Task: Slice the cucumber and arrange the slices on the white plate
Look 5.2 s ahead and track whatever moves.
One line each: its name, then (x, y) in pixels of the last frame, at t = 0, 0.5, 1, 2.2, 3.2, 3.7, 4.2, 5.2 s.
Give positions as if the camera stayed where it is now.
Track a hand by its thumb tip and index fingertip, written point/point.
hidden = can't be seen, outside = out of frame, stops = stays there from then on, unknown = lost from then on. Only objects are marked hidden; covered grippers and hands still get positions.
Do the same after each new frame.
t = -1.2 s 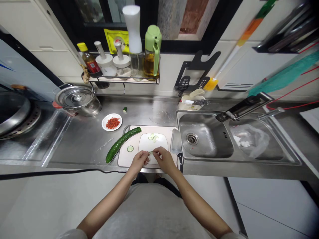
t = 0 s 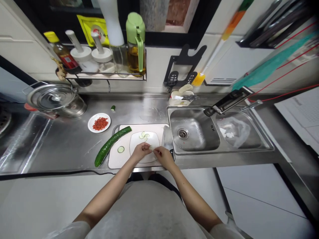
thin cucumber slice: (152, 149) (154, 145) stops
left hand: (154, 150)/(150, 147) (152, 147)/(153, 143) (153, 144)/(155, 139) (154, 142)/(154, 140) (154, 142)/(153, 139) (154, 143)/(153, 140) (151, 142)/(152, 139) (119, 151)/(118, 147)
right hand: (155, 150)/(154, 152) (156, 148)/(156, 149) (157, 146)/(157, 146) (158, 145)/(156, 145) (156, 149)/(156, 146) (156, 149)/(156, 146) (162, 144)/(160, 143) (160, 144)/(159, 142)

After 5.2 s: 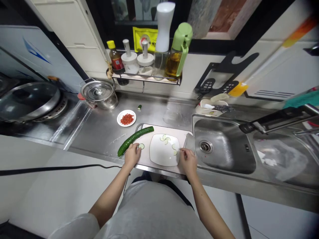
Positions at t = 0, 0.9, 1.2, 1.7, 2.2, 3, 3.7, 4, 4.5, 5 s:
thin cucumber slice: (142, 146) (142, 146) (143, 146) (161, 152) (164, 153) (173, 155) (175, 150) stops
left hand: (140, 148)/(139, 144) (140, 148)/(140, 146) (143, 147)/(142, 147) (163, 152)/(159, 151) (160, 146)/(162, 155) (175, 158)/(171, 154) (173, 151)/(172, 149) stops
right hand: (182, 151)/(180, 149) (178, 152)/(176, 151) (175, 152)/(173, 151) (163, 150)/(163, 151) (167, 150)/(167, 152) (175, 155)/(176, 156) (178, 149)/(177, 150) (179, 148)/(177, 149) (180, 147)/(179, 147) (181, 149)/(180, 149)

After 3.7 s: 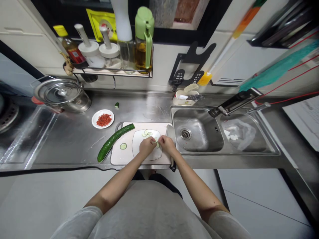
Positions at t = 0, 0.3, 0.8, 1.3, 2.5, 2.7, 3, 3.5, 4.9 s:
left hand: (156, 144)/(155, 142) (156, 143)/(155, 142) (156, 142)/(156, 142) (156, 142)/(156, 142) (157, 142)/(156, 143) (157, 142)/(156, 143) (157, 142)/(156, 143) (156, 142)/(155, 142) (122, 147)/(121, 144)
right hand: (160, 141)/(159, 142) (160, 140)/(159, 141) (162, 138)/(160, 139) (162, 140)/(162, 141) (163, 141)/(162, 141) (162, 141)/(162, 142) (159, 145)/(160, 145) (163, 142)/(163, 143) (167, 141)/(167, 142)

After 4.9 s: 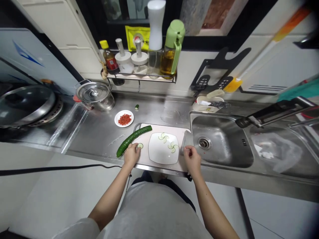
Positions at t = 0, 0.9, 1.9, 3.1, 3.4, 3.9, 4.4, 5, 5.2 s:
thin cucumber slice: (140, 145) (141, 146) (152, 150) (161, 150) (162, 151) (162, 152) stops
left hand: (139, 148)/(138, 144) (139, 147)/(140, 145) (150, 150)/(150, 149) (159, 149)/(158, 143) (158, 151)/(159, 145) (157, 153)/(161, 147) (159, 156)/(162, 154) (156, 161)/(162, 156) (156, 161)/(162, 157)
right hand: (185, 148)/(185, 149) (171, 149)/(171, 148) (155, 149)/(154, 150) (164, 151)/(164, 154) (164, 153)/(163, 156) (164, 156)/(164, 159) (164, 157)/(164, 158) (164, 158)/(163, 157) (164, 158)/(162, 156)

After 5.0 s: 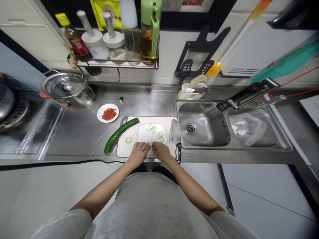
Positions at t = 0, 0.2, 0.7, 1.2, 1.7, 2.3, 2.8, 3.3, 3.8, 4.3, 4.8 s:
thin cucumber slice: (129, 140) (129, 140) (129, 140) (129, 140) (129, 140) (129, 140) (128, 139) (137, 141) (143, 142) (147, 141) (148, 142)
left hand: (146, 152)/(152, 146) (146, 152)/(152, 147) (146, 152)/(152, 147) (146, 153)/(153, 147) (132, 144)/(135, 139) (127, 143)/(126, 138) (129, 141)/(128, 139) (137, 141)/(134, 137) (141, 137)/(145, 142) (147, 144)/(147, 137) (149, 142)/(146, 136)
right hand: (154, 147)/(152, 147) (154, 148)/(152, 146) (153, 148)/(151, 147) (153, 149)/(152, 148) (159, 143)/(157, 141) (164, 141)/(162, 139) (162, 141)/(160, 140) (151, 142)/(149, 139) (147, 140)/(147, 141) (151, 140)/(151, 142) (152, 141)/(152, 143)

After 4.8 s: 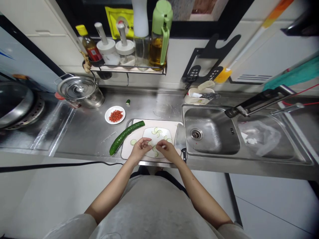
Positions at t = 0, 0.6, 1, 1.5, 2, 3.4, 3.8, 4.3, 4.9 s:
left hand: (154, 146)/(151, 140) (154, 145)/(152, 140) (153, 146)/(152, 140) (153, 147)/(152, 141) (154, 148)/(152, 142) (152, 150)/(153, 148) stops

